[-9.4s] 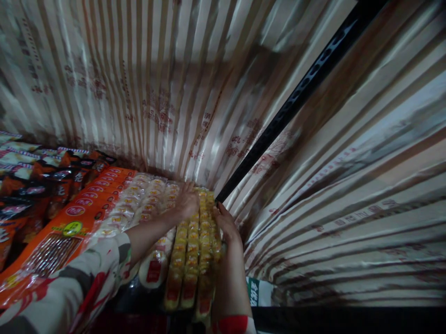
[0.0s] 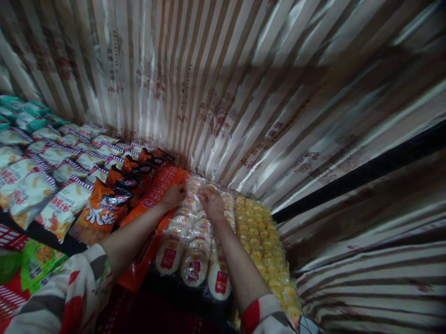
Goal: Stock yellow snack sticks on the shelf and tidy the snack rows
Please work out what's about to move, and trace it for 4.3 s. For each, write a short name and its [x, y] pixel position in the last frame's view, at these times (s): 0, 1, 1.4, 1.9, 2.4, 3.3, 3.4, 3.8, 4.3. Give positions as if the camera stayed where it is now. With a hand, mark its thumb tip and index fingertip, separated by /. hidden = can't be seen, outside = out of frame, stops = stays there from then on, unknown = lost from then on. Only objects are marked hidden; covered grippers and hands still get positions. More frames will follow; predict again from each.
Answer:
left hand: [184, 194]/[186, 195] [180, 199]/[182, 200] [180, 198]/[179, 196] [180, 207]/[179, 208] [179, 206]/[179, 207] [171, 217]/[174, 216] [172, 215]/[175, 214] [169, 215]/[171, 212] [164, 250]/[165, 227]
right hand: [199, 195]/[198, 194] [199, 200]/[196, 199] [198, 204]/[195, 206] [198, 205]/[194, 206] [195, 211]/[192, 210] [195, 213]/[194, 209] [192, 216]/[191, 214] [189, 222]/[188, 221] [189, 222]/[188, 222]

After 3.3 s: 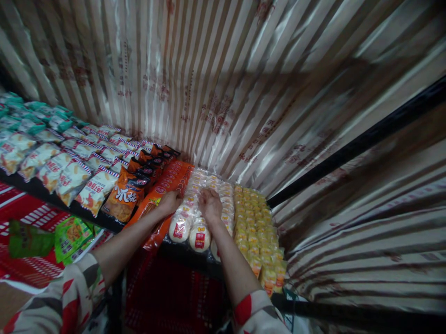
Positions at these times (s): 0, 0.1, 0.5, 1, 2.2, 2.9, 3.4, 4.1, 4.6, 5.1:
left hand: [181, 200]/[183, 200] [181, 199]/[183, 199] [179, 198]/[180, 196] [177, 225]/[176, 208] [182, 229]/[184, 226] [193, 225]/[194, 223] [202, 206]/[203, 205] [203, 202]/[204, 202] [203, 203]/[206, 203] [205, 200]/[208, 199]
right hand: [201, 197]/[199, 195] [198, 199]/[197, 198] [196, 205]/[194, 204] [195, 204]/[194, 205] [186, 252]/[191, 232] [205, 241]/[202, 228] [216, 210]/[213, 204] [217, 205]/[213, 202] [215, 203]/[213, 201] [217, 200]/[214, 200]

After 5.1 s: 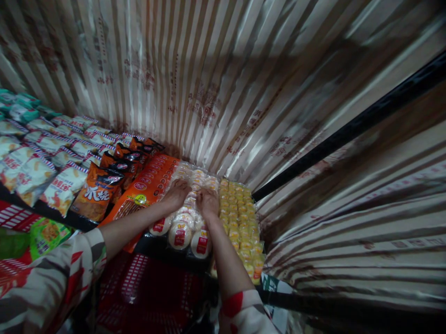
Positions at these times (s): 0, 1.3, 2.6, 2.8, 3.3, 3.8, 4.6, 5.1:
left hand: [187, 195]/[191, 194] [188, 189]/[189, 192] [188, 193]/[188, 192] [188, 193]/[189, 193] [188, 194]/[188, 195] [184, 201]/[185, 201] stops
right hand: [200, 195]/[198, 194] [199, 201]/[196, 203] [195, 206]/[194, 205] [192, 210]/[191, 207] [194, 208]/[193, 210] [195, 204]/[195, 205] [188, 218]/[188, 219] [191, 214]/[192, 216]

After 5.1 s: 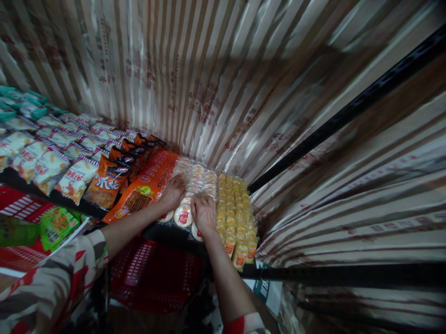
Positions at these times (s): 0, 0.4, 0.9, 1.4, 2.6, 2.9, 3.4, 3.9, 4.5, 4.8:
left hand: [185, 192]/[186, 191] [185, 217]/[188, 216] [184, 217]/[188, 215] [197, 208]/[200, 207] [202, 190]/[206, 188] [203, 188]/[206, 187] [201, 180]/[205, 181] [204, 179]/[205, 181] stops
right hand: [193, 203]/[193, 205] [194, 202]/[193, 203] [215, 200]/[212, 197] [222, 193]/[217, 191] [217, 188]/[214, 187] [218, 187]/[215, 188] [218, 183]/[215, 183] [217, 183]/[216, 183] [219, 185]/[215, 184] [217, 187]/[215, 186]

